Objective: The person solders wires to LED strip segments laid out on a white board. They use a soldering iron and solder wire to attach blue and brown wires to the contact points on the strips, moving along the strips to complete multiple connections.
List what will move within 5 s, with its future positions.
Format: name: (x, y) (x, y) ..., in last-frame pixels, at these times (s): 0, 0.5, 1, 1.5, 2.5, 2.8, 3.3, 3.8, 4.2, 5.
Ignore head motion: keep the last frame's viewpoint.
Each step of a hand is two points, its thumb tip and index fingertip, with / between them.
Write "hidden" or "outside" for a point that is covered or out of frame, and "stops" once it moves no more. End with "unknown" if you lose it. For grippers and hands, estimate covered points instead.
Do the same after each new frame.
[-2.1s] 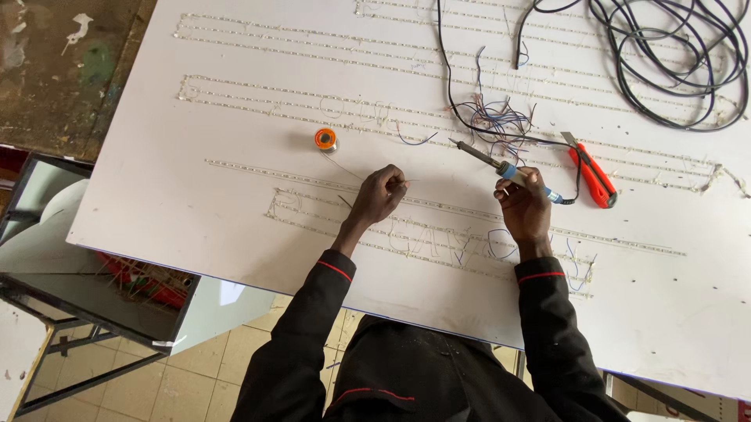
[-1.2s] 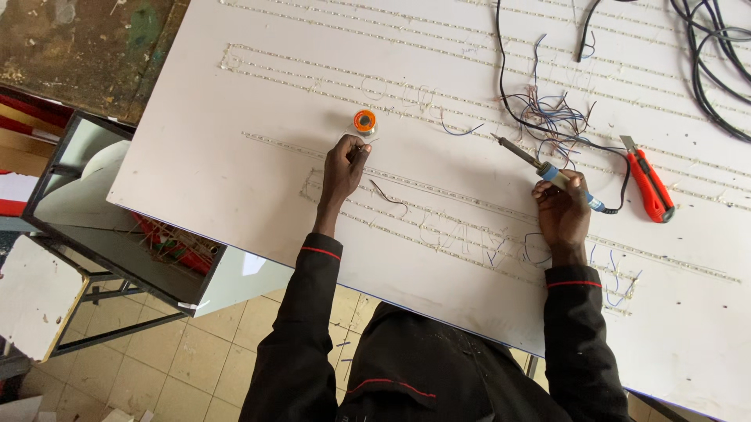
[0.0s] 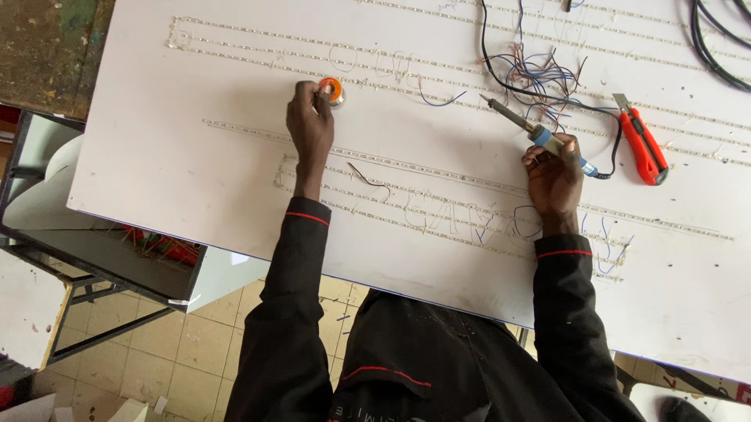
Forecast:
blue-handled soldering iron: (541, 136) (544, 136) (539, 139) (567, 187) (533, 197) stops
short brown wire: (370, 183) (370, 183) (361, 169) (462, 179) (466, 176) hidden hidden hidden hidden hidden
left hand: (324, 87)/(319, 90) (344, 117)/(339, 129) (354, 175)/(355, 172) (449, 177)/(452, 178) (455, 179)/(454, 182) stops
right hand: (572, 143)/(554, 134) (577, 146)/(558, 135) (572, 147)/(553, 135) (599, 186)/(587, 189) (554, 191)/(547, 196) stops

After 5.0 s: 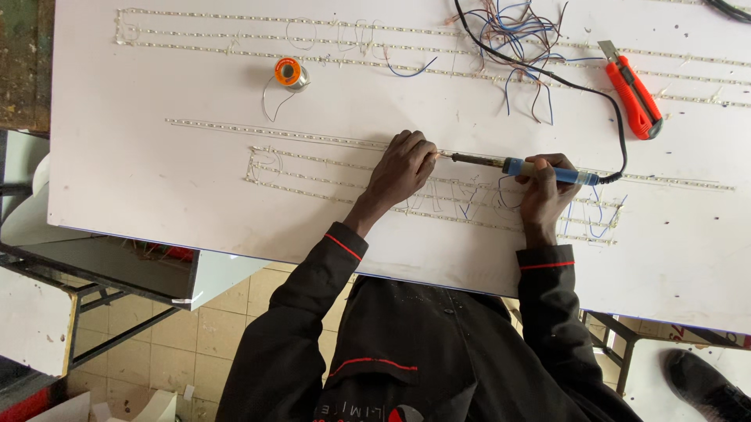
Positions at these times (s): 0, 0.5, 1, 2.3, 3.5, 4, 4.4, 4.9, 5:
blue-handled soldering iron: (515, 166) (515, 167) (514, 167) (522, 164) (545, 149) (546, 150) (541, 151) (534, 156) (530, 163)
short blue wire: (408, 75) (408, 75) (408, 75) (408, 75) (408, 75) (399, 92) (392, 104) (383, 120) (382, 124)
left hand: (434, 155)/(433, 157) (433, 156)/(432, 158) (434, 156)/(431, 159) (435, 156)/(431, 158) (437, 149)/(434, 142) (427, 71)/(429, 76) (422, 88)/(422, 97) (430, 141)/(431, 145) (429, 147)/(431, 150)
right hand: (536, 159)/(528, 164) (537, 157)/(527, 161) (537, 157)/(527, 162) (548, 156)/(535, 162) (579, 155)/(564, 154) (577, 154)/(560, 159) (571, 154)/(557, 155) (568, 155)/(555, 159) (561, 158)/(550, 163)

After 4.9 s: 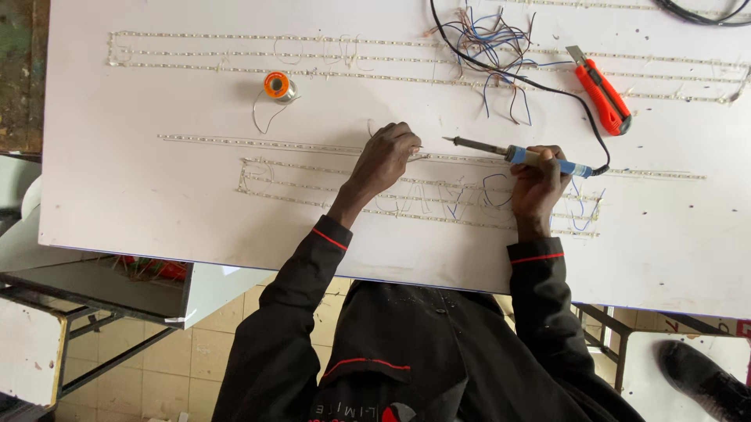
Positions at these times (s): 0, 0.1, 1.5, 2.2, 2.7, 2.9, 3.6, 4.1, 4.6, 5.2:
blue-handled soldering iron: (516, 155) (513, 161) (498, 162) (498, 161) (507, 160) (510, 159) (514, 154) (527, 158) (541, 184) (531, 190)
silver solder wire strand: (261, 128) (261, 128) (261, 128) (261, 128) (261, 128) (261, 128) (266, 124) (270, 120) (367, 151) (369, 148)
short blue wire: (371, 127) (370, 131) (382, 132) (384, 129) (385, 129) (386, 128) (402, 141) stops
left hand: (417, 145)/(417, 149) (416, 150)/(418, 153) (419, 157)/(425, 142) (420, 157)/(427, 141) (416, 155)/(427, 139) (416, 154)/(427, 136) (289, 113)/(284, 95) (315, 131)/(316, 134) (435, 195)/(436, 195) (445, 187)/(444, 189)
right hand: (547, 152)/(536, 157) (541, 155)/(532, 161) (519, 152)/(510, 157) (521, 151)/(511, 156) (532, 151)/(521, 156) (536, 150)/(525, 156) (543, 152)/(534, 160) (555, 157)/(546, 164) (577, 173)/(560, 183) (568, 176)/(552, 188)

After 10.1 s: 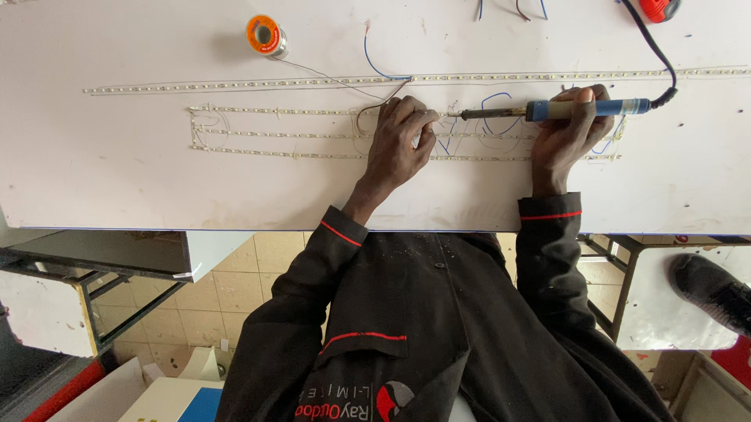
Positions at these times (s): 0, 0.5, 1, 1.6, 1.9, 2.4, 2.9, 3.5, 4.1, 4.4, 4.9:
blue-handled soldering iron: (539, 110) (537, 111) (538, 110) (540, 111) (539, 111) (541, 111) (541, 110) (539, 110) (546, 109) (553, 101) (572, 60)
left hand: (427, 125)/(437, 121) (428, 124)/(438, 120) (428, 123)/(439, 113) (427, 130)/(435, 106) (426, 129)/(436, 107) (425, 134)/(436, 102) (425, 133)/(433, 100) (428, 130)/(438, 104) (431, 121)/(432, 101) (412, 108)/(410, 90) (392, 109)/(385, 90)
right hand: (591, 89)/(575, 101) (587, 90)/(566, 104) (588, 92)/(574, 104) (589, 94)/(572, 107) (588, 93)/(570, 107) (591, 92)/(576, 108) (593, 91)/(565, 108) (589, 91)/(567, 109) (600, 90)/(571, 106) (609, 86)/(576, 99) (631, 37)/(604, 63)

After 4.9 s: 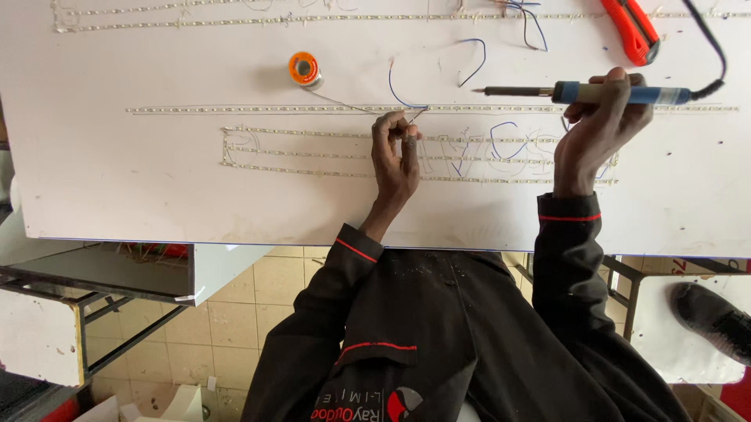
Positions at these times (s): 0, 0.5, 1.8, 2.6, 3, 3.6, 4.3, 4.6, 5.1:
blue-handled soldering iron: (569, 91) (553, 98) (554, 104) (511, 109) (506, 108) (575, 108) (680, 84) (654, 78) (572, 103)
orange solder spool: (305, 69) (305, 69) (202, 56) (211, 63) stops
silver solder wire strand: (346, 104) hidden (217, 65) (177, 91) (199, 119) (229, 108) (226, 100) (224, 99) (200, 105)
left hand: (411, 131)/(404, 115) (343, 125)/(327, 113) (230, 54)/(172, 36) (193, 153)/(182, 135) (234, 166)/(238, 158) (295, 133)/(302, 133) (296, 128)/(301, 124) (291, 128)/(298, 123) (248, 136)/(258, 131)
right hand: (617, 73)/(597, 94) (590, 90)/(561, 100) (594, 101)/(557, 112) (547, 110)/(523, 112) (540, 111)/(516, 109) (627, 106)/(585, 105) (731, 70)/(689, 85) (694, 67)/(664, 83) (610, 98)/(589, 99)

